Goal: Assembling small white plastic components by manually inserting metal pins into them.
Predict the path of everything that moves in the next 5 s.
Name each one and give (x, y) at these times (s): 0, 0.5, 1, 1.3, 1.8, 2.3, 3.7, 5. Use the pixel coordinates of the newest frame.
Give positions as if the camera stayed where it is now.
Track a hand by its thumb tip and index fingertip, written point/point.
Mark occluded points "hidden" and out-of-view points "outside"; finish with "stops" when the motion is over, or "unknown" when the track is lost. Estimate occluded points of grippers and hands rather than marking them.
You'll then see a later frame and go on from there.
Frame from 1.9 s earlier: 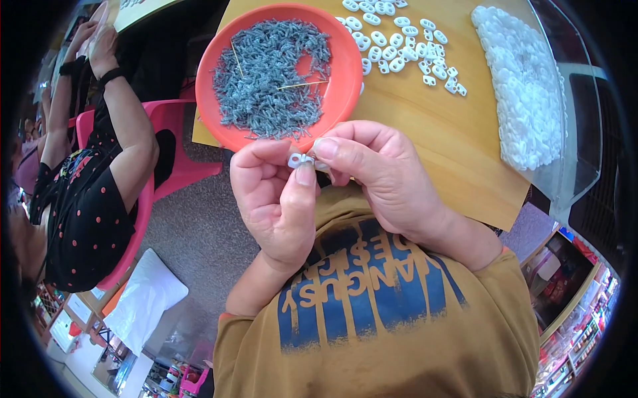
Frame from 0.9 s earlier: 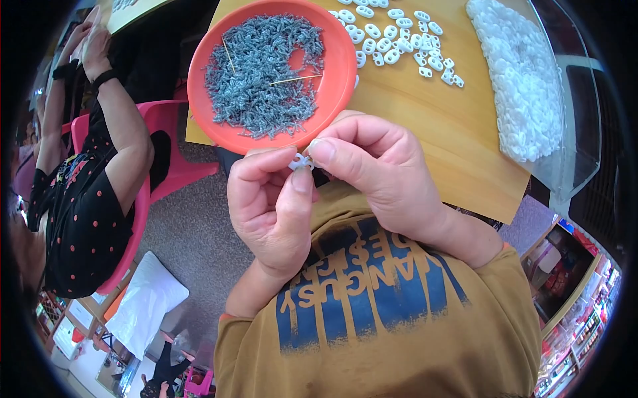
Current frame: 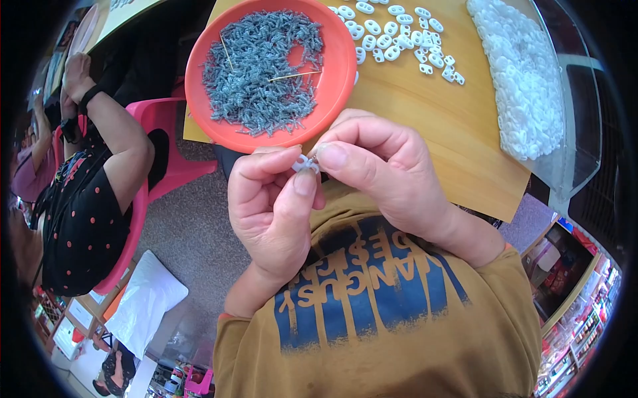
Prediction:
white plastic two-hole insert: (306, 165) (311, 172) (317, 171) (323, 177) (330, 170) (333, 162) (351, 163) (372, 188)
small metal spring pin: (312, 155) (319, 158) (326, 161) (334, 167) (339, 162) (341, 156) hidden hidden
white oval plastic shell: hidden hidden (338, 160) (351, 147) (351, 151) (352, 145) (361, 143) (387, 169)
left hand: (307, 174)/(287, 151) (315, 181)/(305, 160) (318, 183)/(304, 158) (324, 188)/(310, 161) (331, 181)/(316, 153) (332, 174)/(318, 145) (345, 176)/(328, 128) (356, 197)/(347, 157)
right hand: (328, 155)/(318, 160) (328, 157)/(324, 161) (352, 160)/(330, 153) (377, 148)/(348, 132) (376, 163)/(351, 137) (364, 161)/(346, 124) (373, 151)/(349, 132) (395, 211)/(374, 157)

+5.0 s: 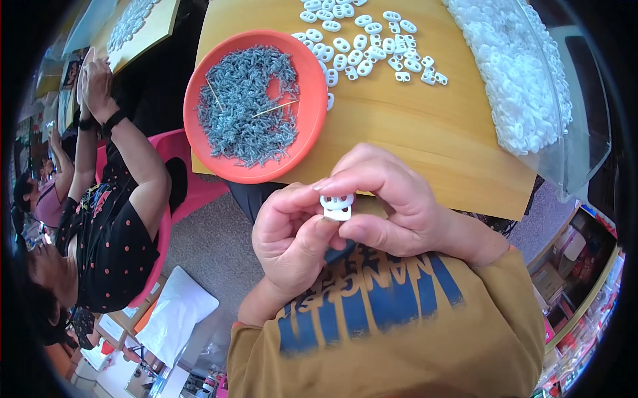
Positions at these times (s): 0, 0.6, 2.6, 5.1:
white plastic two-hole insert: (337, 213) (336, 226) (340, 188) hidden
white oval plastic shell: (337, 200) (336, 214) (340, 182) hidden
left hand: (324, 222)/(311, 188) (329, 241)/(316, 199) (324, 199)/(317, 172) unknown
right hand: (348, 237)/(323, 191) (349, 240)/(326, 206) (345, 206)/(332, 173) (315, 150)/(310, 143)

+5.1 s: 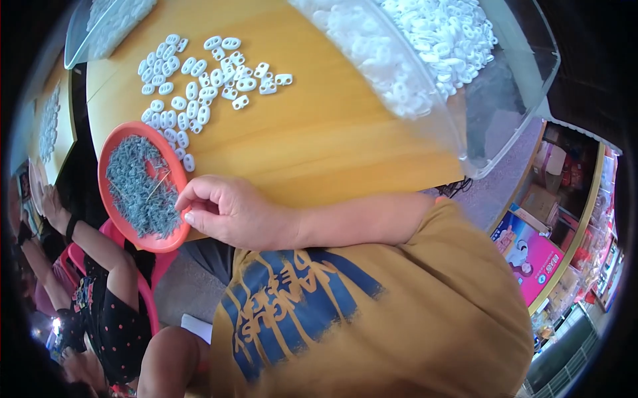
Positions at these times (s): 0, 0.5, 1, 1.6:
right hand: (191, 216)/(187, 211) (188, 222)/(183, 217) (197, 230)/(190, 222) (201, 231)/(191, 231)

